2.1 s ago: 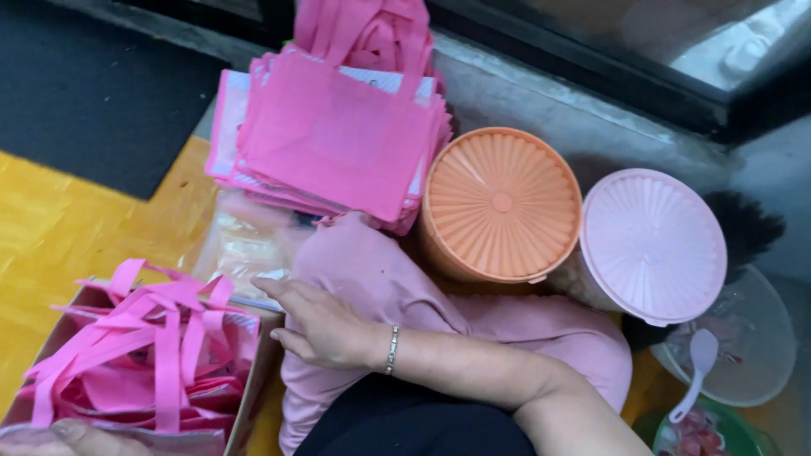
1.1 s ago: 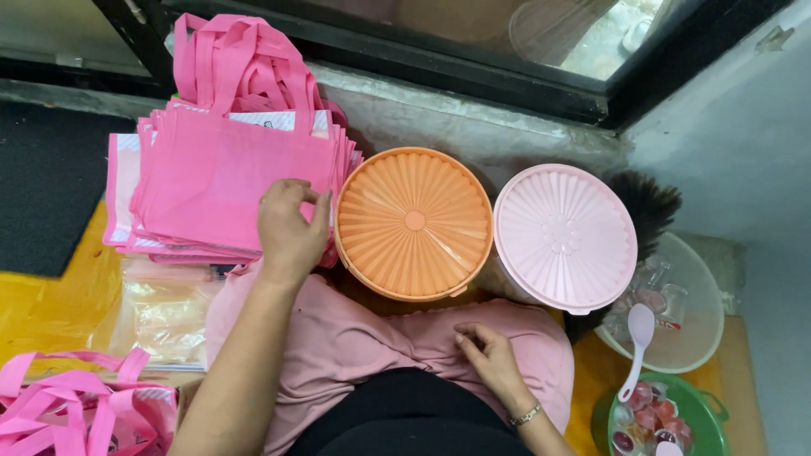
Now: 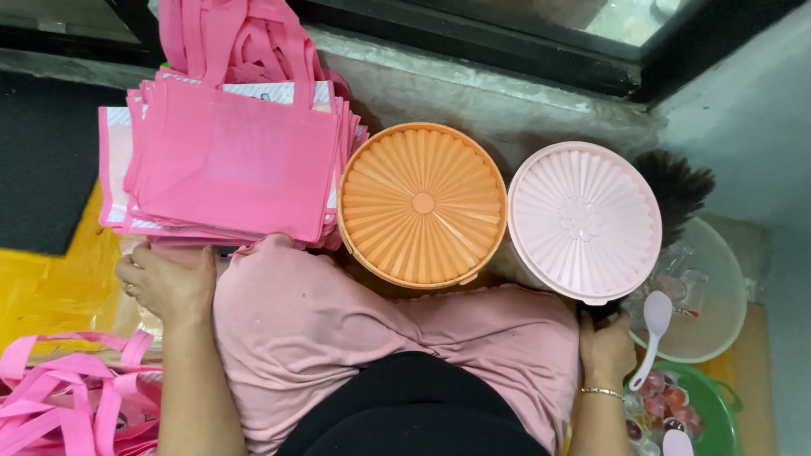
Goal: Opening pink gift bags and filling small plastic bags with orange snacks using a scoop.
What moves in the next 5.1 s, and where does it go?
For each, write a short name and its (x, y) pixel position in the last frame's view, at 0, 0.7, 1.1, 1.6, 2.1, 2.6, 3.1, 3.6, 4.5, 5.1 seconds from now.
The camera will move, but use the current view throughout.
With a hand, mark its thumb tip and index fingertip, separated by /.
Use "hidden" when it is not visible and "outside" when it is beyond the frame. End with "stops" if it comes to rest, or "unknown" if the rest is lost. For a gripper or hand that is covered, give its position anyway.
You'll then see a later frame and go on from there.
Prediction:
small clear zip bag: hidden hidden hidden (145, 265) (82, 274) (362, 260) (379, 243) (377, 241) (371, 236) (347, 298)
bunch of small clear zip bags: hidden hidden hidden hidden (83, 275) (349, 256) (352, 270) (325, 269) (172, 288) hidden
left hand: (204, 247)/(143, 250) (167, 247)/(127, 261) (165, 257)/(171, 262) (150, 246)/(147, 270) (96, 242)/(91, 281) (379, 239)/(345, 262) (351, 266)/(294, 192) (314, 256)/(313, 234) (193, 282)/(158, 274) (345, 300)/(340, 276)
right hand: (586, 312)/(614, 317) (572, 330)/(598, 326) (499, 324)/(510, 298) (442, 330)/(446, 300) (416, 327)/(413, 298) (357, 295)/(352, 267) (398, 248)/(373, 239) (402, 238)/(385, 235) (397, 230)/(378, 224) (350, 289)/(343, 292)

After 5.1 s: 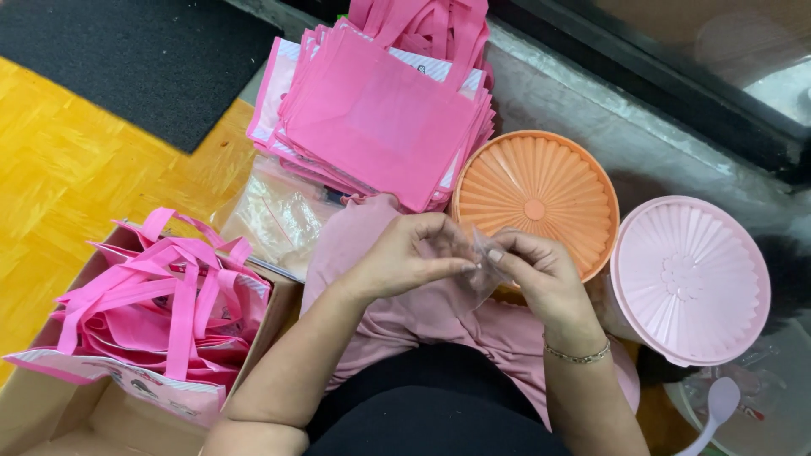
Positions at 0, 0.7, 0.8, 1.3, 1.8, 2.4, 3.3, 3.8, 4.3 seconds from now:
small clear zip bag: (474, 269) (488, 261) (489, 261) (488, 267) (504, 260) (502, 269) (472, 248) (465, 251) (464, 256)
left hand: (473, 269)/(475, 246) (491, 251)/(488, 260) (490, 255)/(490, 258) (473, 276)/(451, 271) (475, 285)/(463, 270) (509, 328)/(514, 216) (489, 270)/(486, 217) (489, 273)/(485, 223) (489, 277)/(482, 226)
right hand: (478, 261)/(470, 262) (496, 259)/(502, 243) (502, 254)/(502, 243) (533, 266)/(525, 268) (561, 256)/(549, 262) (514, 275)/(511, 278) (559, 288)/(557, 277) (552, 295)/(555, 283) (554, 295)/(573, 287)

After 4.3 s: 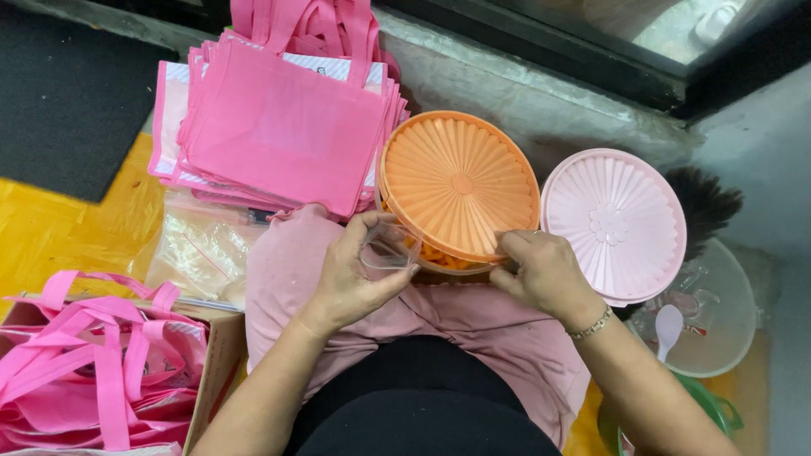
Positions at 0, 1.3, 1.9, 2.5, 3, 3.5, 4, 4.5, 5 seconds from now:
orange ribbed round lid: (460, 185) (605, 222) stops
small clear zip bag: (388, 255) (412, 322) (416, 302) (389, 273) stops
lilac plastic scoop: (664, 350) (663, 350) (722, 332) (485, 174) (496, 203) (506, 191) (495, 211) (474, 200) (467, 209)
left hand: (417, 269)/(399, 221) (435, 320)/(438, 287) (441, 295)/(439, 264) (411, 264)/(402, 224) (411, 264)/(407, 224) stops
right hand: (493, 270)/(507, 259) (687, 330)/(697, 326) (709, 321)/(707, 355) (466, 160)/(472, 164) (477, 209)/(483, 219) (487, 190)/(492, 196) (478, 222)/(483, 231) (455, 206)/(458, 209) (452, 220)/(444, 215)

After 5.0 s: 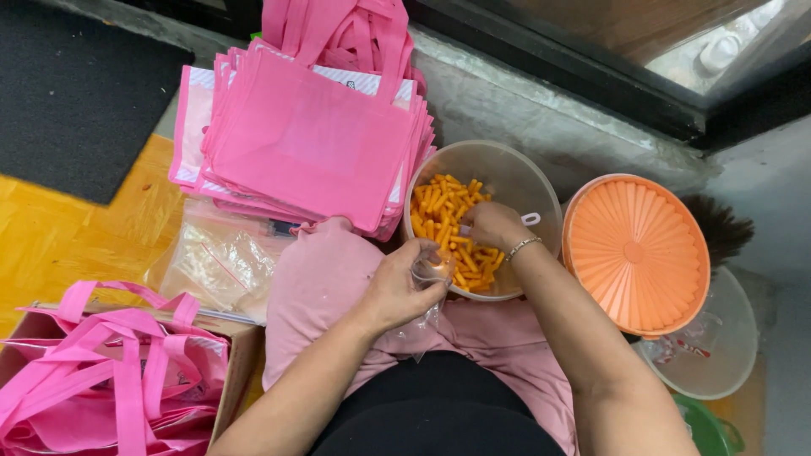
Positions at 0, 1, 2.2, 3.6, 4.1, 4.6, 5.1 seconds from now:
small clear zip bag: (426, 293) (431, 284) (501, 211) (457, 187) (462, 188) (462, 190) (454, 182)
lilac plastic scoop: (492, 227) (482, 228) (562, 193) (501, 205) (495, 217) (484, 230) (472, 252)
left hand: (443, 286)/(440, 246) (454, 283)/(439, 236) (519, 223)/(499, 152) (471, 198)/(451, 148) (472, 197)/(454, 149) (474, 199)/(457, 150) (465, 189)/(439, 140)
right hand: (473, 235)/(464, 230) (476, 222)/(463, 209) (555, 202)/(553, 181) (476, 195)/(470, 195) (468, 211)/(469, 216) (452, 228)/(457, 227) (461, 247)/(460, 250)

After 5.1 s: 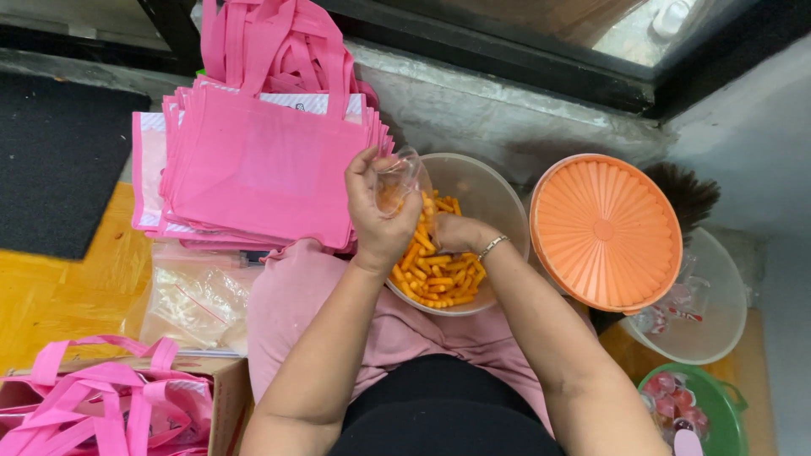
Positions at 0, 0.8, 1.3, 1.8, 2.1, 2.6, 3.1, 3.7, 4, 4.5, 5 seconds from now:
small clear zip bag: (399, 187) (377, 194) (448, 211) (448, 212) (442, 206) (423, 189) (404, 190) (410, 192) (407, 192) (407, 192) (362, 192)
lilac plastic scoop: (449, 251) (484, 216) (524, 194) (515, 186) (505, 192) (489, 217) (462, 226) (459, 230) (462, 237) (455, 249) (453, 248)
left hand: (412, 193)/(376, 149) (385, 182)/(322, 143) (463, 223)/(435, 160) (463, 224)/(438, 168) (448, 213)/(433, 174) (436, 198)/(417, 172) (418, 190)/(382, 147) (421, 196)/(389, 155) (421, 195)/(389, 156) (422, 194)/(390, 158) (364, 177)/(297, 153)
right hand: (436, 247)/(436, 250) (478, 214)/(461, 206) (530, 190)/(515, 186) (505, 191)/(488, 159) (497, 197)/(489, 162) (469, 206)/(467, 202) (441, 225)/(443, 231) (434, 229)/(437, 236) (437, 241)/(443, 242) (430, 260)/(418, 259) (439, 243)/(427, 237)

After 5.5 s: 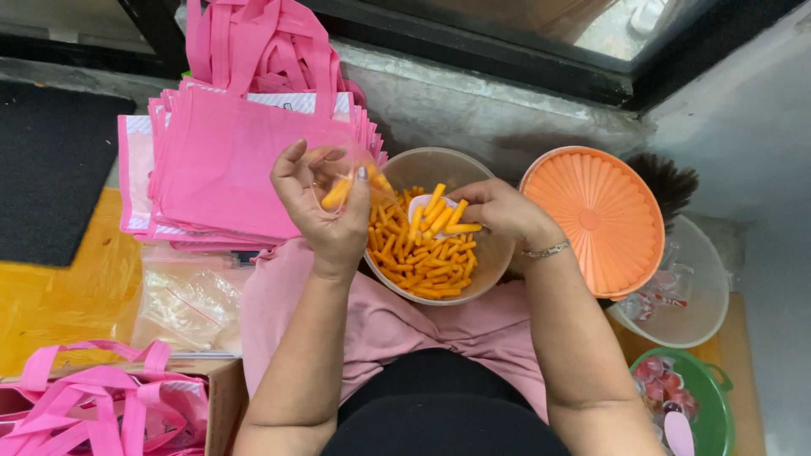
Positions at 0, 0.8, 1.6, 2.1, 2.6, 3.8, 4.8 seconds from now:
small clear zip bag: (352, 184) (432, 212) (433, 209) (459, 239) (451, 235) (463, 223) (466, 225)
lilac plastic scoop: (466, 219) (485, 183) (486, 219) (496, 256) (531, 240) (530, 218) (523, 224)
left hand: (361, 167)/(294, 145) (446, 217)/(416, 169) (460, 234)/(422, 165) (401, 187)/(371, 160) (448, 279)/(460, 233) (452, 264)/(450, 216) (463, 248)/(452, 239)
right hand: (454, 216)/(441, 202) (466, 186)/(457, 158) (465, 223)/(463, 215) (493, 261)/(476, 241) (493, 234)/(489, 234) (504, 217)/(495, 210) (496, 225)/(479, 203)

